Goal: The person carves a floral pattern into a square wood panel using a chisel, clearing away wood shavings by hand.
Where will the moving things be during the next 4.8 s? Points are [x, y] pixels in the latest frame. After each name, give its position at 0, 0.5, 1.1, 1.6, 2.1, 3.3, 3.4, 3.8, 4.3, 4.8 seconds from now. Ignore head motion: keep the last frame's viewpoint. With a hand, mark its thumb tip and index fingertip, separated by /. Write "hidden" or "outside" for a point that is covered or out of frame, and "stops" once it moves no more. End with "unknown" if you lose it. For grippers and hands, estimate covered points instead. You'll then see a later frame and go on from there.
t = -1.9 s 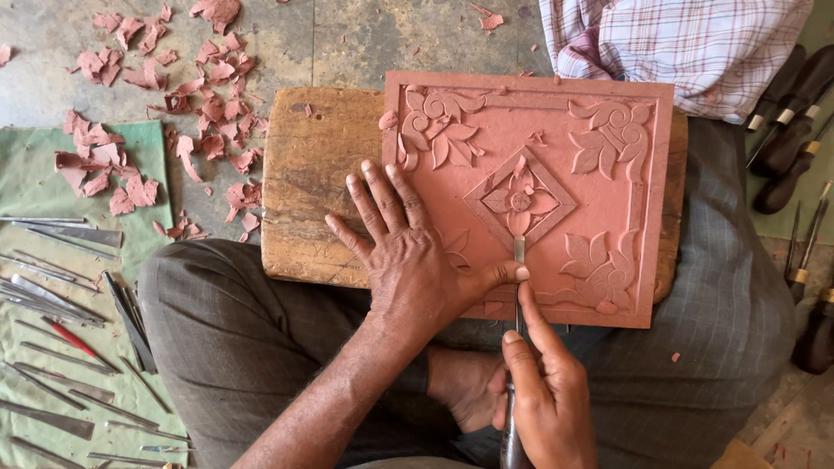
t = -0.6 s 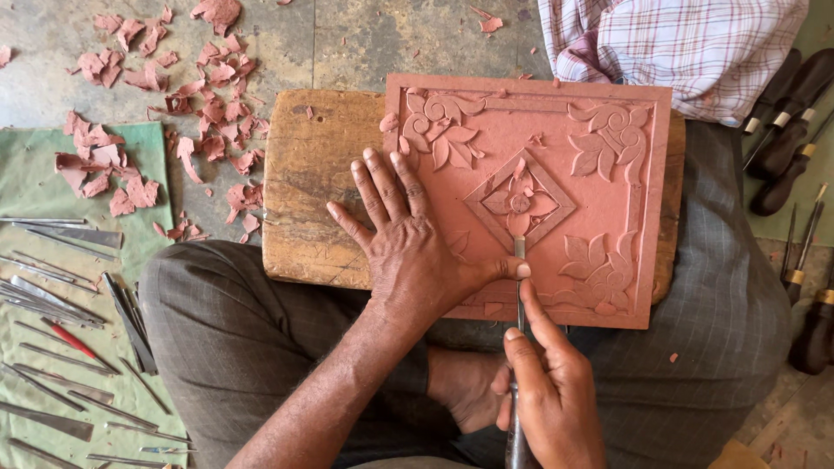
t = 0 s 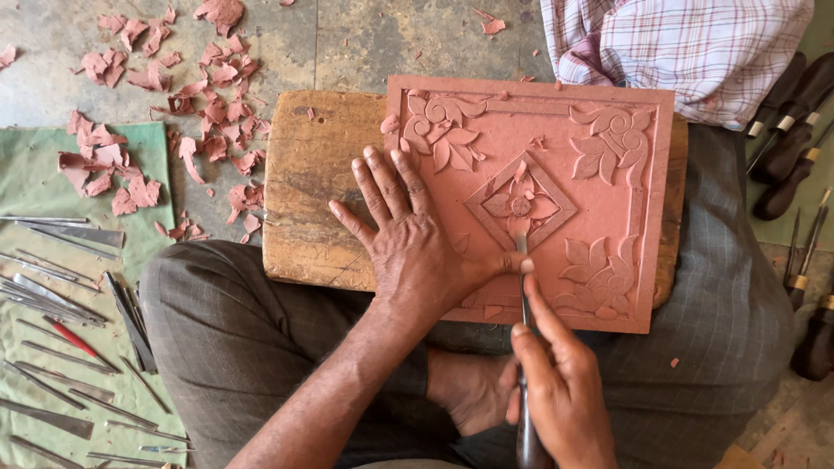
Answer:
dark-handled chisel: [526, 358] [518, 341] [514, 358] [518, 364] [528, 342] [516, 366] [511, 356] [509, 373] [486, 353] [485, 367]
left hand: [526, 265]/[388, 157] [524, 255]/[388, 155] [522, 264]/[388, 153] [525, 275]/[391, 152] [526, 253]/[386, 150] [516, 267]/[383, 155] [516, 259]/[382, 154] [513, 274]/[380, 160] [508, 257]/[378, 158] [502, 266]/[378, 162]
right hand: [517, 328]/[528, 273] [511, 318]/[523, 263] [509, 327]/[522, 266] [511, 335]/[524, 273] [518, 318]/[527, 257] [507, 333]/[520, 270] [504, 327]/[517, 264] [503, 338]/[514, 275] [484, 324]/[508, 267] [487, 329]/[503, 273]

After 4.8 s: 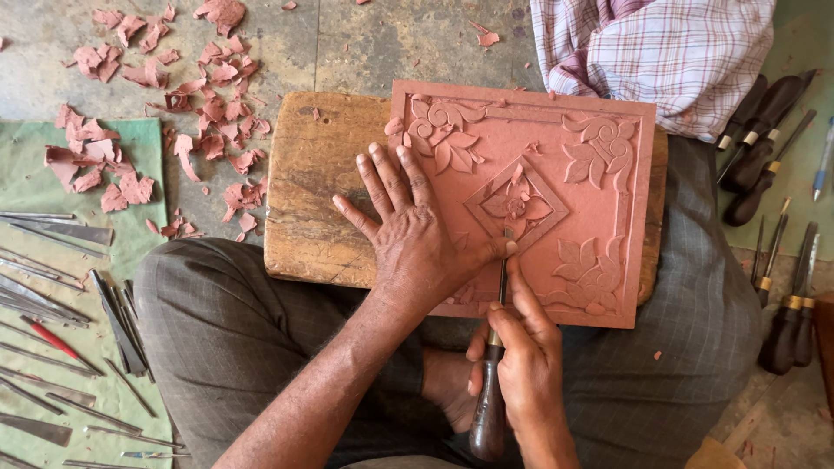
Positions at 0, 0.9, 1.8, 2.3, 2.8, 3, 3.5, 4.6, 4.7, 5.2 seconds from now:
dark-handled chisel: [495, 344] [518, 325] [503, 339] [500, 331] [500, 328] [497, 328] [512, 351] [507, 335] [506, 344] [489, 316]
left hand: [510, 251]/[396, 152] [487, 224]/[395, 151] [513, 245]/[395, 157] [512, 238]/[395, 155] [512, 235]/[391, 156] [515, 233]/[393, 153] [516, 254]/[398, 154] [514, 240]/[398, 148] [514, 248]/[399, 149] [512, 224]/[395, 143]
right hand: [498, 307]/[509, 258] [525, 289]/[560, 235] [501, 293]/[513, 250] [500, 286]/[514, 240] [500, 286]/[515, 238] [501, 284]/[519, 233] [508, 299]/[517, 255] [503, 289]/[515, 245] [506, 294]/[515, 250] [494, 277]/[512, 227]

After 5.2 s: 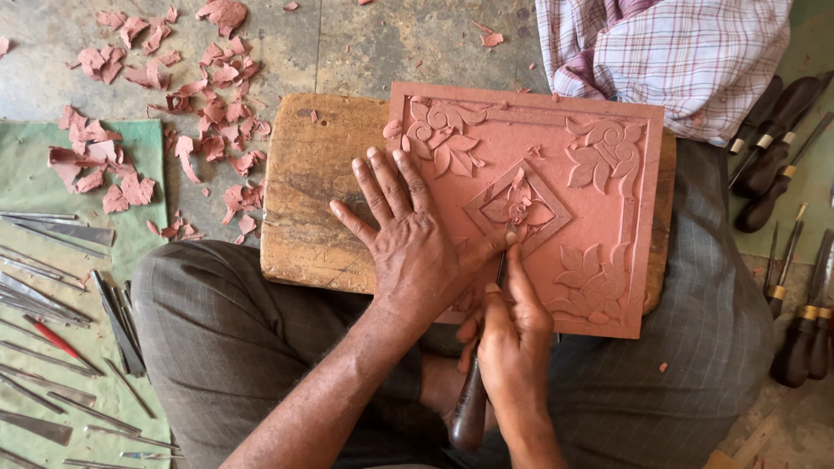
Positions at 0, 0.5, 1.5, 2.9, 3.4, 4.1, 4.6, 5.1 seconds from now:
dark-handled chisel: [489, 336] [499, 358] [530, 365] [517, 353] [518, 361] [523, 366] [535, 358] [520, 348]
left hand: [513, 239]/[390, 155] [512, 260]/[396, 162] [475, 163]/[352, 91] [520, 253]/[394, 165] [520, 261]/[391, 162] [518, 259]/[386, 167] [519, 257]/[389, 164] [515, 248]/[391, 163]
right hand: [494, 295]/[513, 242] [501, 309]/[513, 260] [529, 329]/[539, 278] [513, 301]/[524, 253] [512, 312]/[525, 262] [511, 313]/[524, 264] [522, 314]/[531, 262] [510, 304]/[518, 256]

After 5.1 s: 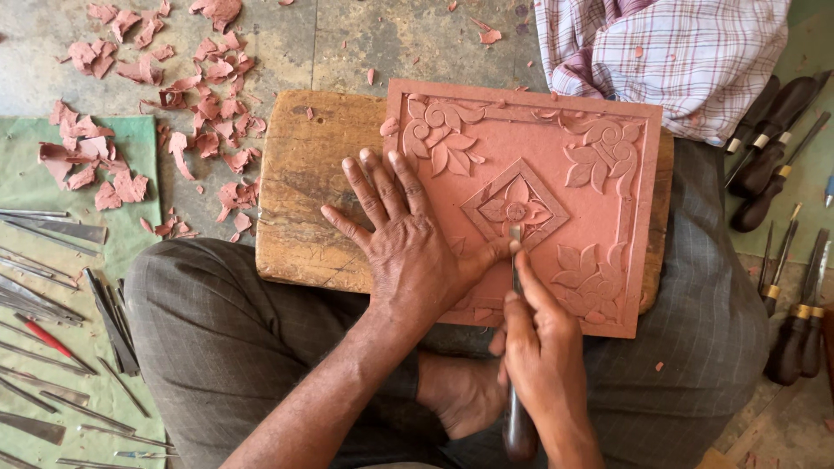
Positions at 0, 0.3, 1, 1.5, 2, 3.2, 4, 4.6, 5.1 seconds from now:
dark-handled chisel: [519, 344] [532, 347] [538, 350] [529, 341] [481, 336] [531, 341] [534, 351] [532, 349] [524, 338]
left hand: [513, 244]/[388, 158] [515, 250]/[388, 153] [520, 252]/[392, 154] [518, 248]/[393, 156] [503, 237]/[392, 159] [495, 322]/[517, 254] [501, 318]/[524, 259] [498, 314]/[523, 252] [498, 310]/[519, 245]
right hand: [509, 300]/[517, 252] [516, 305]/[527, 255] [523, 305]/[531, 254] [517, 298]/[525, 249] [495, 286]/[513, 244] [525, 299]/[523, 258] [524, 306]/[526, 272] [522, 300]/[525, 262] [521, 292]/[517, 255]

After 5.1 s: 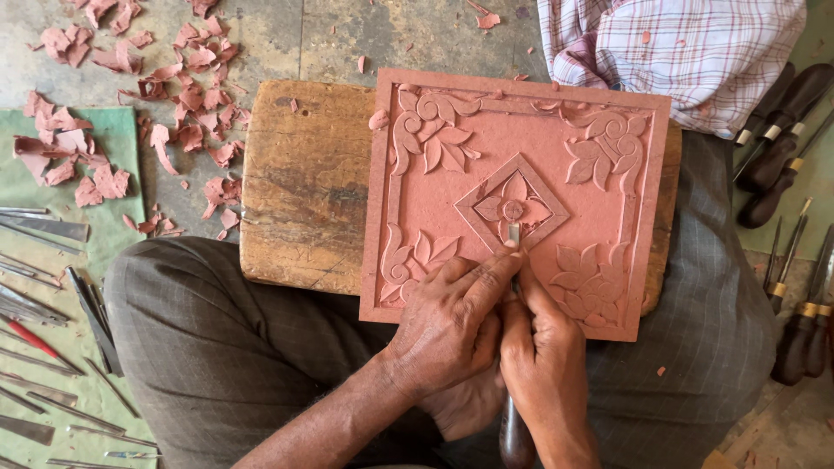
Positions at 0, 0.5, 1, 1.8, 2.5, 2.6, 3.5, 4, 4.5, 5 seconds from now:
dark-handled chisel: [516, 347] [517, 353] [593, 363] [608, 342] [593, 50] [589, 23] [568, 33] stops
left hand: [490, 317]/[515, 251] [492, 317]/[517, 250] [493, 285]/[507, 218] [339, 166]/[265, 105] [547, 141]/[545, 141] [560, 132]/[557, 111] [553, 137]/[548, 107] [557, 129]/[557, 95] [555, 131]/[553, 103] [555, 134]/[550, 106]
right hand: [515, 298]/[512, 258] [515, 299]/[515, 261] [563, 345]/[597, 294] [595, 358]/[592, 325] outside outside outside outside outside outside

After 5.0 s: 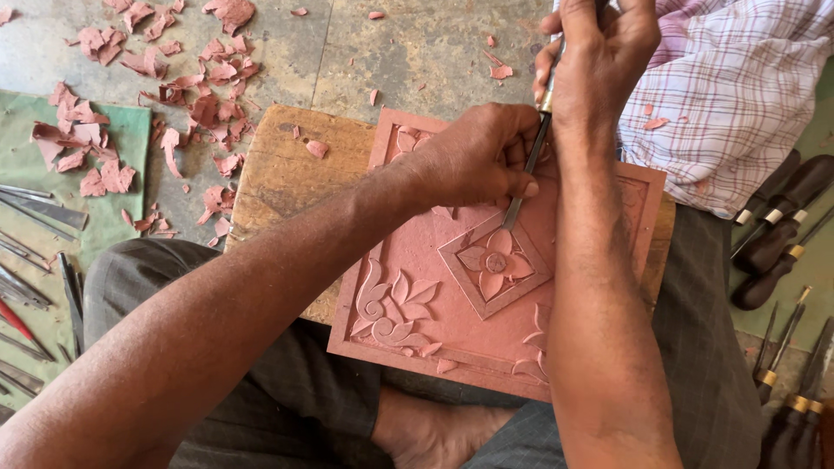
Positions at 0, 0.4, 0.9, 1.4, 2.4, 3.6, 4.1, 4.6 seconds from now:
carved pink square panel: [495, 262] [495, 262] [495, 262] [495, 262] [495, 262] [430, 171] [444, 219] [432, 207]
dark-handled chisel: [546, 102] [543, 109] [541, 110] [578, 287] [565, 359] [589, 76] [580, 121] [587, 136]
low wooden work stool: [447, 238] [447, 238] [447, 238] [447, 238] [467, 245] [468, 213] [483, 249] [476, 251]
left hand: [533, 191]/[530, 165] [531, 196]/[529, 167] [524, 199]/[523, 170] [445, 284]/[473, 286] [346, 121]/[346, 116] [360, 231]/[359, 265] [379, 277]/[375, 307] [368, 300]/[367, 318]
right hand: outside outside outside [594, 304]/[594, 276] [516, 346]/[525, 347] [538, 151]/[564, 143] [534, 180]/[557, 174] [547, 170]/[569, 173]

